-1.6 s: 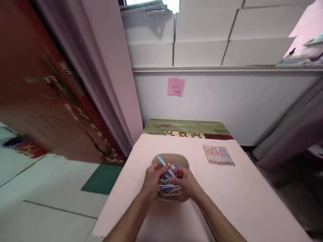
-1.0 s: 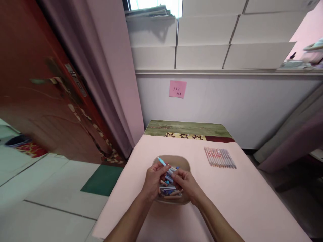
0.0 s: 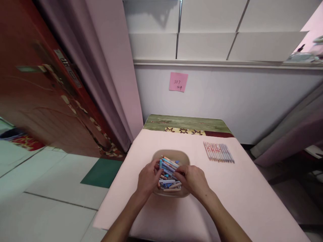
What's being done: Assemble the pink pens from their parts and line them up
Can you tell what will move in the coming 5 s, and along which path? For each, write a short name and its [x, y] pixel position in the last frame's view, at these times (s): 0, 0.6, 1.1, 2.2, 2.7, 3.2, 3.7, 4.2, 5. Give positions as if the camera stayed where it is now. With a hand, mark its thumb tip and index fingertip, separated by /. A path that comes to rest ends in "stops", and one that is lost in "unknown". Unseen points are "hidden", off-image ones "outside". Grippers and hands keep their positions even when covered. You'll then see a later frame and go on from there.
light blue pen: hidden hidden [167, 163] [167, 164] [169, 164] [171, 165] [181, 169] hidden hidden
left hand: [161, 170]/[162, 161] [159, 167]/[160, 165] [163, 165]/[162, 160] [168, 161]/[167, 159] [167, 159]/[167, 158] [166, 158]/[164, 157] [164, 165]/[165, 158] [157, 173]/[164, 168] [168, 163]/[168, 159]
right hand: [176, 173]/[176, 174] [173, 174]/[172, 174] [172, 172]/[169, 171] [169, 170]/[171, 173] [169, 168]/[172, 170] [171, 170]/[174, 171] [179, 169]/[179, 167] [177, 166]/[177, 167] [171, 169]/[167, 173]

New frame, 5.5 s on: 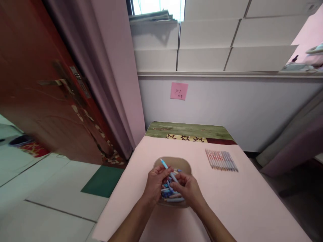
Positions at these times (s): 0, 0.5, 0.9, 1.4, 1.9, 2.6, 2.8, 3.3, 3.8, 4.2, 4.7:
pen with turquoise grip: [171, 173] [170, 171] [172, 171] [180, 180] hidden hidden hidden hidden hidden hidden hidden
peach pink pen: hidden hidden hidden hidden hidden [170, 166] [169, 174] [177, 177] [173, 177] [171, 174] [172, 171]
left hand: [172, 169]/[170, 167] [171, 168]/[170, 166] [172, 166]/[171, 165] [166, 174]/[167, 171] [164, 181]/[164, 175] [164, 173]/[163, 169] [166, 166]/[167, 165] [172, 170]/[171, 167] [173, 171]/[173, 170] [169, 168]/[169, 167] [171, 166]/[170, 166]
right hand: [170, 183]/[173, 182] [175, 173]/[173, 180] [177, 175]/[176, 182] [182, 182]/[180, 179] [178, 176]/[179, 177] [174, 174]/[173, 173] [171, 181]/[171, 184] [179, 179]/[178, 182] [175, 179]/[171, 187] [175, 172]/[170, 185] [175, 173]/[174, 183]

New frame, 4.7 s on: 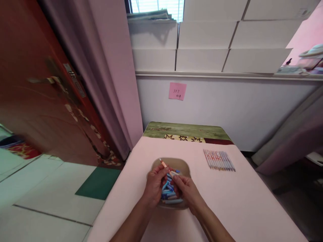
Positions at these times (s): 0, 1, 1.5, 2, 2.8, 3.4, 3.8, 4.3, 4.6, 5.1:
light blue pen: hidden hidden hidden hidden hidden [181, 161] [173, 172] [167, 174] [169, 174] [172, 172]
left hand: [169, 167]/[169, 168] [165, 175]/[166, 177] [162, 182]/[165, 179] [158, 182]/[160, 186] [153, 177]/[158, 178] [160, 186]/[162, 189] [170, 169]/[173, 167] [168, 169]/[168, 167] [169, 167]/[170, 169] [172, 167]/[173, 169]
right hand: [174, 175]/[173, 185] [179, 181]/[175, 179] [181, 188]/[179, 184] [176, 187]/[175, 187] [176, 176]/[177, 178] [184, 169]/[183, 173] [174, 176]/[172, 179] [167, 183]/[167, 186] [174, 172]/[168, 184] [175, 173]/[171, 184]

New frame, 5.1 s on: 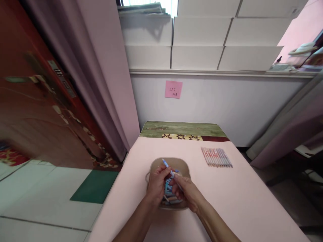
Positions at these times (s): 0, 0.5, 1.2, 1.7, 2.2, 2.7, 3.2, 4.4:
light blue pen: [171, 172] [172, 171] [186, 182] hidden hidden hidden hidden hidden
peach pink pen: hidden hidden hidden hidden hidden [168, 174] [169, 170] [171, 168]
left hand: [171, 166]/[172, 169] [173, 166]/[172, 167] [163, 171]/[158, 156] [160, 185]/[164, 181] [153, 178]/[155, 177] [170, 169]/[170, 167] [170, 167]/[170, 165] [171, 165]/[170, 164]
right hand: [175, 173]/[171, 184] [174, 176]/[176, 182] [188, 183]/[187, 182] [176, 181]/[176, 180] [174, 173]/[173, 173] [170, 175]/[167, 183] [172, 176]/[168, 184] [174, 175]/[177, 178]

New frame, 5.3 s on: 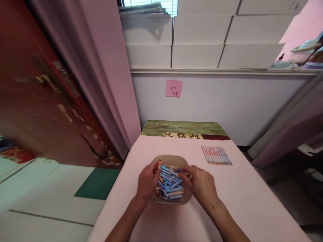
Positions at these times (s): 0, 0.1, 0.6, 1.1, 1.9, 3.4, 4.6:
left hand: [161, 169]/[161, 162] [161, 173]/[163, 170] [159, 175]/[162, 172] [169, 167]/[169, 164] [172, 164]/[169, 162] [152, 179]/[157, 177] [172, 168]/[173, 164]
right hand: [183, 173]/[182, 172] [183, 174]/[181, 172] [173, 174]/[175, 172] [170, 173]/[167, 177] [174, 171]/[174, 175] [169, 170]/[170, 172] [176, 173]/[169, 180]

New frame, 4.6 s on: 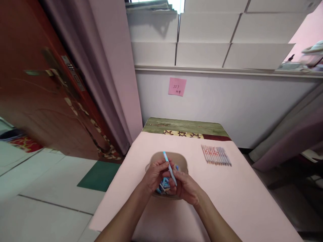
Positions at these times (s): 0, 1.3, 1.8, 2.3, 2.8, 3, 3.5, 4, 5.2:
pen with turquoise grip: [170, 169] [178, 168] [176, 161] [174, 170] [179, 164] hidden hidden hidden hidden
light blue pen: hidden hidden hidden hidden hidden hidden hidden [166, 159] [169, 164]
left hand: [170, 164]/[171, 161] [160, 160]/[159, 155] [156, 178]/[162, 177] [161, 173]/[164, 173] [147, 167]/[151, 168] [153, 173]/[160, 172] [147, 170]/[151, 168] [159, 162]/[160, 160] [167, 157]/[167, 156]
right hand: [173, 169]/[167, 176] [180, 170]/[180, 170] [177, 161]/[179, 163] [171, 172]/[172, 172] [185, 166]/[186, 169] [178, 170]/[179, 170] [169, 170]/[170, 171] [167, 162]/[165, 164] [170, 170]/[175, 174]

